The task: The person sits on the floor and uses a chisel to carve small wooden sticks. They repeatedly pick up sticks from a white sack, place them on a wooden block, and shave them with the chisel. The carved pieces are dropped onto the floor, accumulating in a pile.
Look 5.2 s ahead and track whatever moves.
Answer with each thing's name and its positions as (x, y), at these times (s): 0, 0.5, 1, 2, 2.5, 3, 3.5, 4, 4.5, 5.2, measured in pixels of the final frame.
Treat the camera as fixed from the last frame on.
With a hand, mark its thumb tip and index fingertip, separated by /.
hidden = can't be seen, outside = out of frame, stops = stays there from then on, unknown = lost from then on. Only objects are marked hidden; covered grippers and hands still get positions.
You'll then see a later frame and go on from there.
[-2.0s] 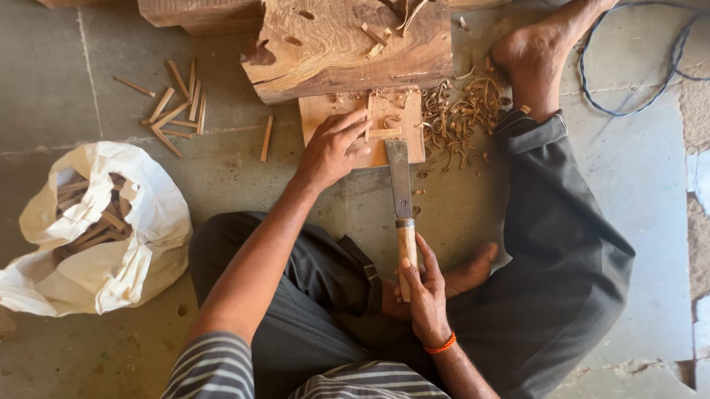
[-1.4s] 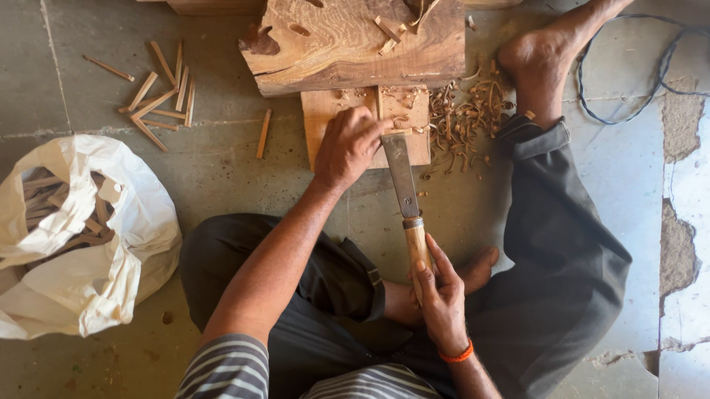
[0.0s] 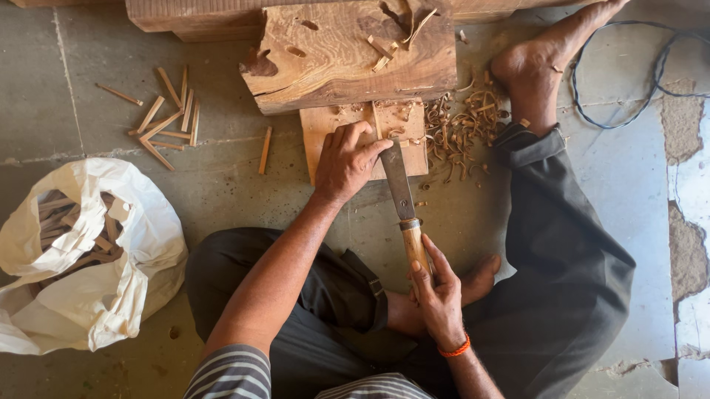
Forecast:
wooden-handled chisel: (409, 223) (395, 186) (435, 237) (402, 220) (391, 190) (436, 236) (418, 242) (420, 241) (465, 200) (449, 225)
small wooden stick: (376, 122) (375, 123) (375, 123) (373, 122) (373, 121) (381, 134) (223, 140) (208, 144) (192, 148) (192, 148)
small wooden stick: (265, 150) (265, 150) (265, 150) (265, 150) (265, 150) (265, 150) (265, 150) (280, 150) (372, 149) (381, 128)
left hand: (375, 153)/(385, 142) (379, 152)/(381, 131) (383, 154)/(374, 142) (378, 158)/(378, 127) (376, 155)/(374, 117) (391, 164)/(377, 133) (217, 142)/(202, 128) (282, 159)/(278, 158) (364, 158)/(362, 141) (391, 159)/(385, 137)
right hand: (414, 266)/(424, 238) (403, 223)/(405, 200) (438, 280)/(444, 252) (410, 263)/(419, 235) (396, 227)/(406, 200) (444, 279)/(444, 250) (425, 281)/(427, 255) (424, 281)/(430, 259) (468, 237)/(480, 215) (459, 271)/(465, 242)

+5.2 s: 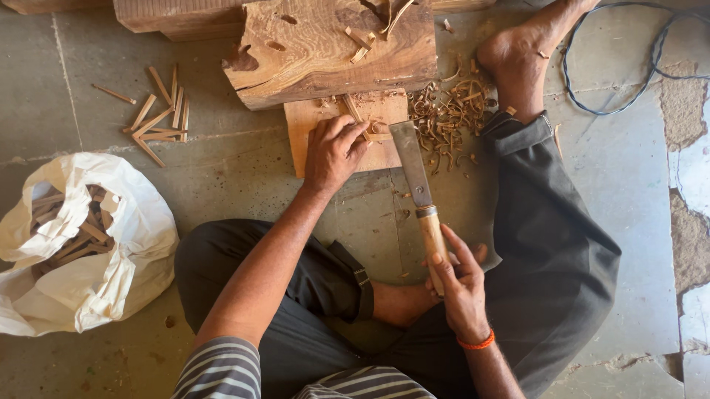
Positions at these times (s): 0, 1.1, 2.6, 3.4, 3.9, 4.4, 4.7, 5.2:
wooden-handled chisel: (426, 211) (383, 184) (378, 180) (432, 205) (406, 213) (397, 219) (381, 173) (382, 181)
left hand: (370, 146)/(363, 123) (361, 140)/(369, 131) (359, 144)/(372, 137) (368, 147)/(368, 128) (369, 150)/(364, 136) (363, 145)/(371, 134) (365, 147)/(374, 136) (367, 145)/(369, 121)
right hand: (435, 257)/(443, 228) (386, 223)/(397, 196) (380, 221)/(393, 198) (437, 248)/(444, 223) (414, 257)/(422, 229) (405, 265)/(414, 238) (388, 218)/(397, 193) (390, 214)/(396, 192)

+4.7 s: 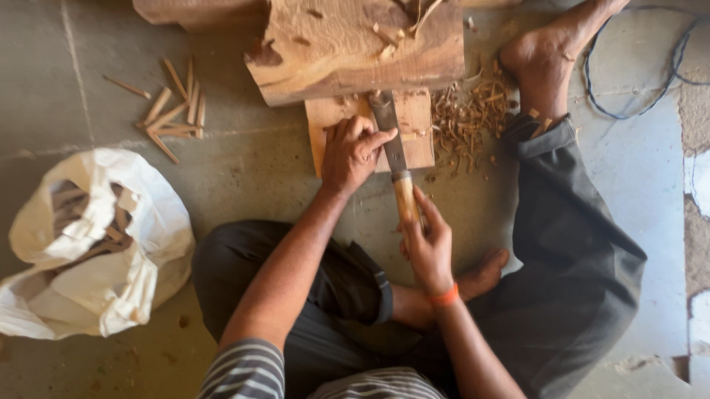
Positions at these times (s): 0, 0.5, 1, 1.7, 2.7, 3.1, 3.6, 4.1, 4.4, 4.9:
wooden-handled chisel: (401, 175) (401, 183) (428, 222) (409, 206) (407, 188) (406, 180) (451, 211) (445, 211) (431, 220) (430, 203)
left hand: (383, 147)/(393, 137) (386, 145)/(390, 121) (390, 146)/(387, 129) (382, 144)/(389, 136) (384, 144)/(385, 134) (388, 146)/(381, 131) (386, 146)/(378, 114) (386, 147)/(386, 135) (388, 148)/(381, 110) (391, 141)/(384, 121)
right hand: (407, 221)/(415, 195) (410, 217)/(414, 195) (437, 269)/(444, 239) (414, 245)/(423, 219) (414, 231)/(418, 206) (415, 219)/(417, 196) (455, 252)/(457, 228) (449, 254)/(455, 229) (438, 264)/(445, 235) (437, 250)/(443, 223)

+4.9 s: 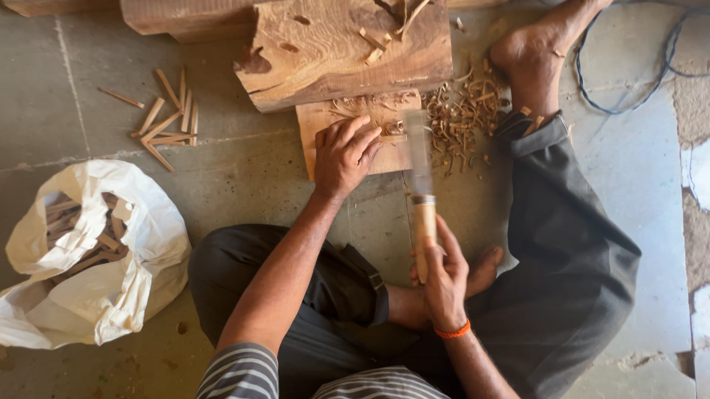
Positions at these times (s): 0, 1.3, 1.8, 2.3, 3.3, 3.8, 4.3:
wooden-handled chisel: (423, 199) (416, 202) (415, 212) (398, 181) (417, 204) (399, 190) (391, 172)
small wooden stick: (367, 113) (378, 113) (379, 114) (377, 100) (377, 110) (374, 106) (368, 94)
right hand: (431, 245)/(437, 219) (422, 245)/(432, 218) (423, 253)/(432, 226) (405, 223)/(414, 198) (424, 245)/(432, 218) (404, 229)/(415, 205) (400, 224)/(408, 198)

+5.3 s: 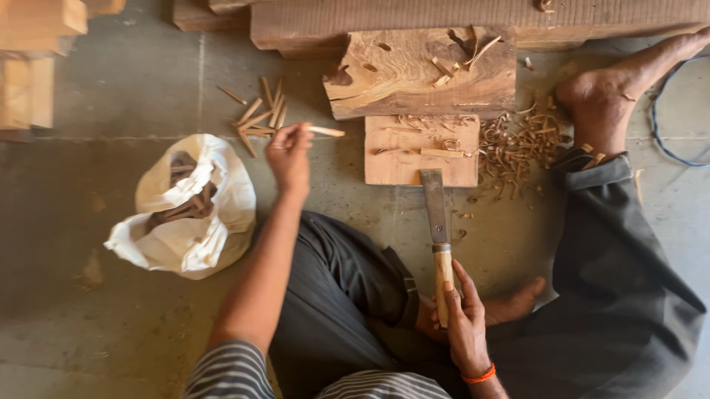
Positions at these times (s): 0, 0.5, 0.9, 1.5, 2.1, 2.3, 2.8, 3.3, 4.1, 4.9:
wooden-handled chisel: (440, 247) (453, 255) (459, 255) (446, 256) (448, 269) (450, 264) (437, 237) (449, 234) (448, 235) (441, 233)
white sack of sticks: (189, 207) (189, 207) (189, 207) (189, 207) (189, 207) (189, 207) (189, 207) (189, 207) (134, 289) (158, 275)
small wooden stick: (322, 131) (268, 163) stops
pale flat wooden strip: (443, 153) (443, 153) hidden hidden (567, 70) (595, 115) (408, 147) (413, 153) stops
left hand: (308, 122)/(301, 114) (410, 134)/(409, 121) (500, 142)/(508, 122) (508, 153)/(531, 143) (582, 68)/(575, 66) (589, 118)/(591, 109) (410, 151)/(407, 141) (193, 211)/(195, 189) (183, 235)/(169, 218) (175, 250)/(178, 242)
right hand: (448, 287)/(453, 264) (460, 296)/(463, 271) (467, 294)/(468, 268) (456, 299)/(459, 272) (454, 305)/(459, 280) (453, 301)/(459, 275) (440, 279)/(451, 254) (451, 273)/(458, 252) (450, 276)/(458, 255) (440, 269)/(447, 249)

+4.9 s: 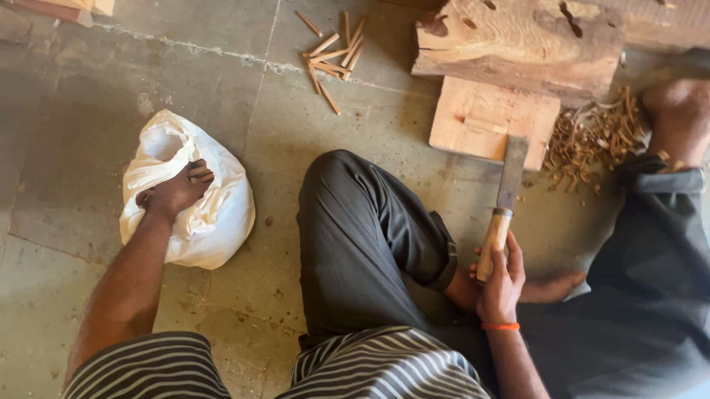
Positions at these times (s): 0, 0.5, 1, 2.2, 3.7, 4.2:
wooden-handled chisel: (503, 212) (506, 207) (503, 208) (539, 228) (674, 255) (663, 256)
white sack of sticks: (189, 194) (169, 184) (202, 209) stops
bunch of wooden sticks: hidden hidden (151, 115) (482, 219) (472, 220) (472, 220)
small wooden stick: hidden hidden hidden hidden (509, 152) (497, 123)
left hand: (211, 173)/(214, 166) (175, 157)/(174, 134) (162, 126)/(147, 103) (459, 226)/(486, 216) (506, 137)/(506, 140) (501, 129)/(496, 121)
right hand: (495, 246)/(503, 229) (498, 241)/(506, 227) (497, 243)/(505, 227) (538, 266)/(543, 248) (651, 291)/(649, 271) (638, 294)/(643, 276)

